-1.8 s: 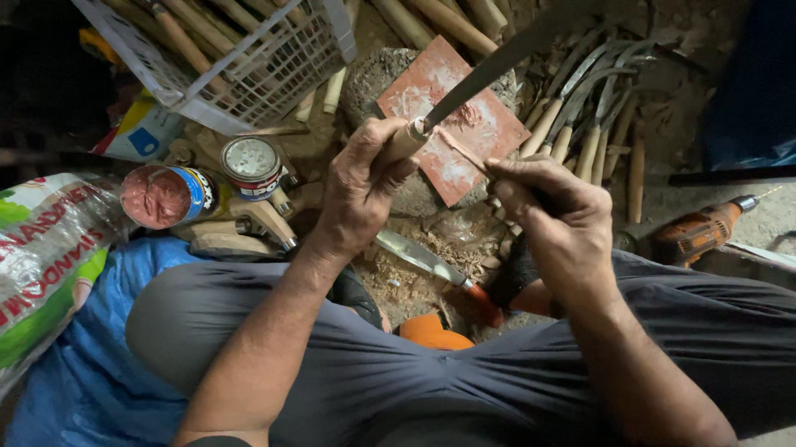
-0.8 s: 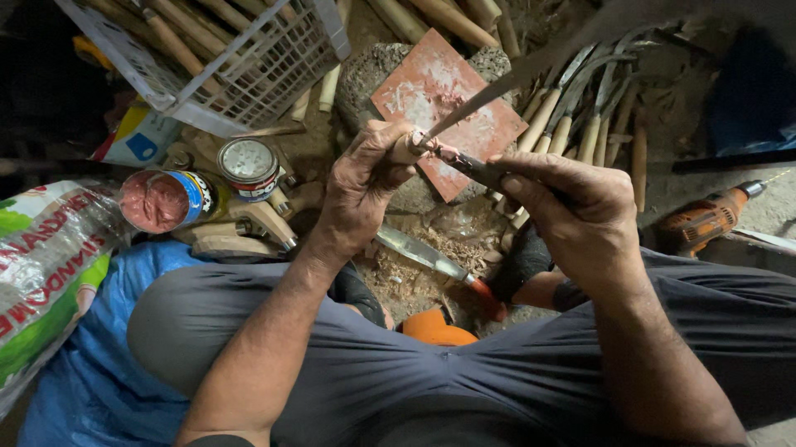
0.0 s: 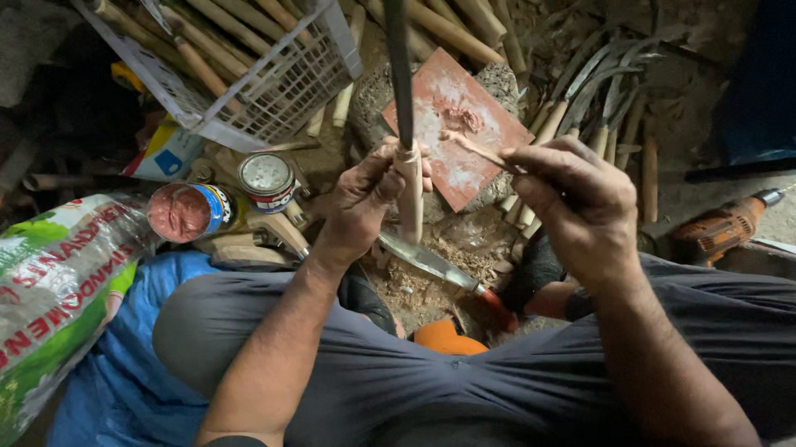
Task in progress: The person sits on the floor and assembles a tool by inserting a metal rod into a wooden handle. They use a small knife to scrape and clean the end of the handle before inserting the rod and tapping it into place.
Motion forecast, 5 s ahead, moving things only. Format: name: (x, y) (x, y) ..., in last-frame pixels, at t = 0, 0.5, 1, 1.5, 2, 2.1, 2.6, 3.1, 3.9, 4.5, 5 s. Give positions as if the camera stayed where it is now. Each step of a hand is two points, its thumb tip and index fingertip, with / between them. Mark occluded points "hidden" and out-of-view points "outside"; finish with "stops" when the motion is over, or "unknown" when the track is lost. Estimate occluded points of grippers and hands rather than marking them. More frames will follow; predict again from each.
sickle with pale wooden handle: (405, 130) (416, 135) (427, 141) (408, 134) (431, 148) (434, 151) (413, 133) (408, 134) (342, 106) (338, 98) (303, 72)
small metal putty knife: (488, 154) (472, 170) (468, 175) (480, 190) (479, 190) (481, 190) (472, 156) (454, 189) (476, 158) (479, 154) (463, 159)
left hand: (399, 180)/(421, 152) (393, 180)/(426, 148) (399, 182)/(430, 159) (384, 168)/(418, 153) (395, 177)/(430, 168) (398, 179)/(432, 172) (400, 171)/(421, 145) (400, 163)/(410, 131) (344, 133)/(346, 99) (357, 133)/(339, 99) (312, 97)/(295, 68)
right hand: (516, 180)/(509, 157) (510, 191)/(497, 165) (504, 200)/(491, 174) (518, 206)/(504, 185) (520, 201)/(508, 179) (520, 198)/(507, 179) (502, 185)/(498, 157) (479, 202)/(472, 176) (482, 170)/(484, 161) (480, 165)/(480, 150) (461, 159)/(467, 140)

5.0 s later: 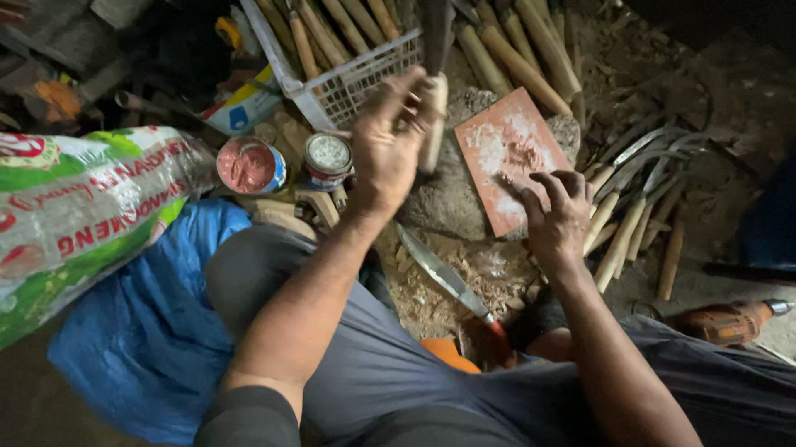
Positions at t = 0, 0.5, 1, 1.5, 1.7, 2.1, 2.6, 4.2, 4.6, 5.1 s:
sickle with pale wooden handle: (435, 77) outside outside outside outside (434, 1) outside hidden hidden hidden
left hand: (435, 100)/(430, 72) outside outside outside outside (430, 23)/(442, 1) (429, 28)/(435, 8) (426, 9)/outside (504, 174)/(509, 151) (488, 204)/(495, 187)
right hand: (525, 192)/(536, 177) (535, 240)/(537, 223) (512, 243)/(511, 228) (503, 245)/(503, 233) (500, 248)/(498, 236) (500, 252)/(499, 238) (498, 248)/(497, 237) (536, 244)/(534, 236) (624, 244)/(626, 239) (576, 244)/(599, 237)

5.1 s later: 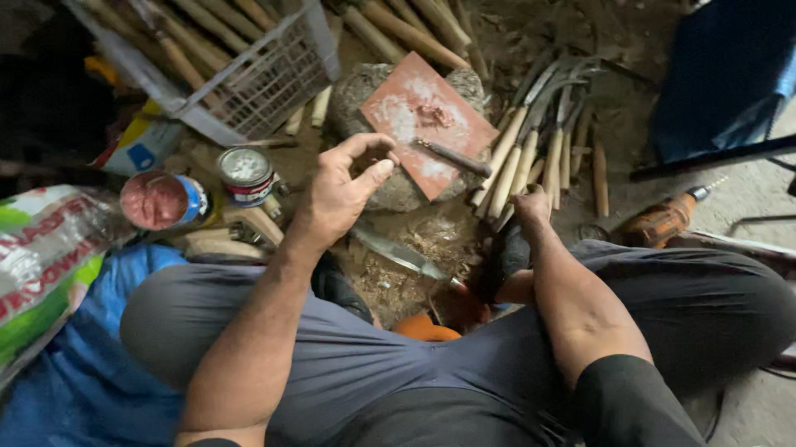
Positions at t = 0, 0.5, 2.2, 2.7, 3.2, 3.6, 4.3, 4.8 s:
sickle with pale wooden handle: hidden hidden outside outside (212, 12) (152, 38) (137, 22) (130, 16)
left hand: (389, 165)/(392, 148) (396, 173)/(397, 154) (279, 22)/outside outside unknown
right hand: (506, 187)/(525, 175) (512, 178)/(513, 178) (541, 109)/(548, 94) (467, 165)/(465, 149) (417, 177)/(411, 165) (421, 184)/(412, 171) (428, 188)/(420, 175) (434, 192)/(424, 181)

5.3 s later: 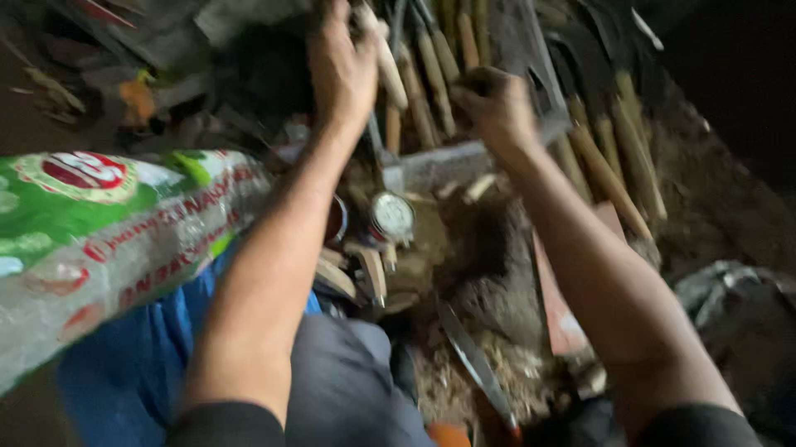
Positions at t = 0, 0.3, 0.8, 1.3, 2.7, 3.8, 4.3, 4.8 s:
sickle with pale wooden handle: (368, 25) (360, 50) (365, 62) (364, 47) (495, 94) (435, 145) stops
pale wooden handle: hidden hidden hidden hidden outside (675, 363) (725, 375) (599, 388)
curved steel sickle blade: hidden hidden hidden hidden hidden outside outside (778, 355)
left hand: (381, 22)/outside (377, 62)/(357, 44) (376, 84)/(365, 66) (377, 67)/(358, 48) (546, 191)/(542, 156) (590, 339)/(593, 324) (606, 354)/(605, 335) (628, 376)/(625, 342)
right hand: (458, 91)/(459, 86) (377, 14)/(398, 7) (392, 27)/(386, 14) (369, 47)/(358, 31) (760, 383)/(766, 368) (645, 355)/(655, 366) (699, 361)/(686, 364) (573, 406)/(590, 391)

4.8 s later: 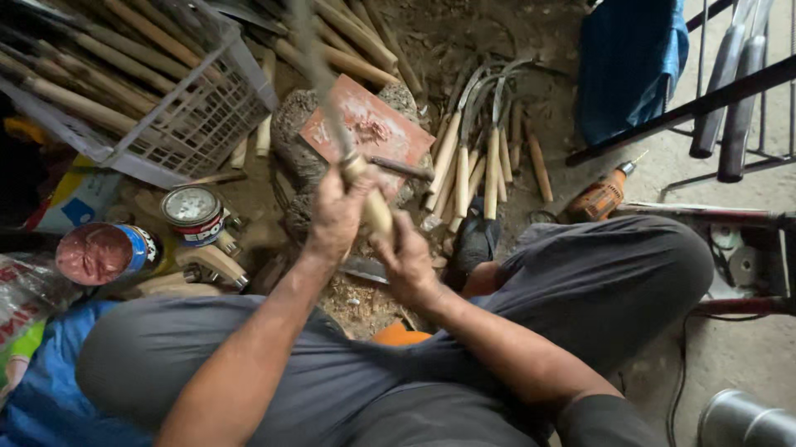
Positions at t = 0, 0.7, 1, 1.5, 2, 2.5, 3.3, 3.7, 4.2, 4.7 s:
small metal putty knife: (400, 168) (400, 168) (400, 168) (400, 168) (400, 168) (382, 165) (406, 141) (409, 148) (403, 160) (398, 145)
pale wooden handle: (371, 201) (390, 276) (410, 259) (374, 247) (270, 177) (310, 173) (352, 211) (352, 211) (349, 198) (350, 159)
curved steel sickle blade: (316, 68) (486, 112) (476, 108) (571, 79) (383, 135) (284, 164) stops
left hand: (370, 175)/(367, 157) (424, 258)/(411, 265) (434, 244)/(420, 242) (393, 245)/(382, 237) (295, 175)/(276, 160) (330, 172)/(313, 160) (367, 193)/(350, 181) (368, 191)/(352, 183) (366, 187)/(349, 176) (370, 161)/(359, 139)
right hand: (379, 230)/(384, 211) (473, 127)/(444, 147) (488, 116)/(460, 136) (536, 88)/(515, 117) (329, 200)/(327, 178) (366, 172)/(356, 159) (426, 145)/(410, 139) (421, 152)/(409, 147) (413, 165)/(403, 156) (415, 166)/(405, 142)

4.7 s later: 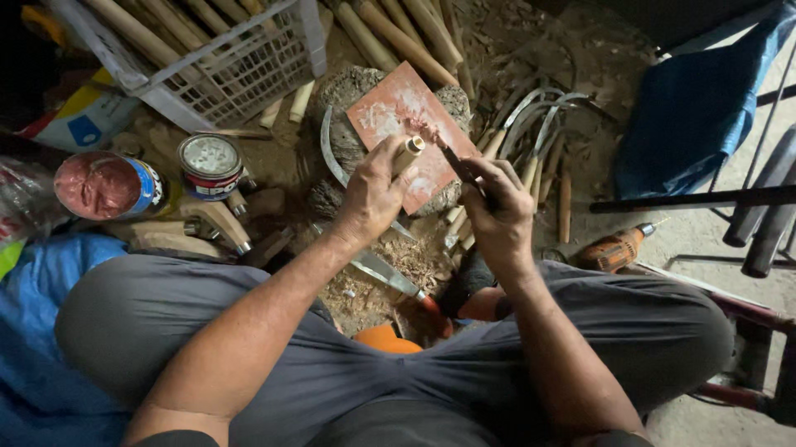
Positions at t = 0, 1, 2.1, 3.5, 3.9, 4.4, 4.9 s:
small metal putty knife: (455, 161) (451, 172) (455, 173) (427, 151) (416, 154) (445, 133) (446, 159)
pale wooden handle: (400, 161) (404, 168) (414, 176) (369, 150) (367, 147) (392, 145) (412, 153)
left hand: (418, 167)/(414, 142) (423, 172)/(419, 140) (432, 180)/(433, 169) (392, 155)/(381, 144) (386, 152)/(373, 142) (412, 151)/(404, 139) (429, 161)/(427, 132)
right hand: (467, 188)/(466, 161) (473, 196)/(464, 180) (477, 196)/(473, 174) (443, 177)/(429, 150) (422, 193)/(419, 159) (459, 169)/(462, 142) (456, 186)/(455, 162)

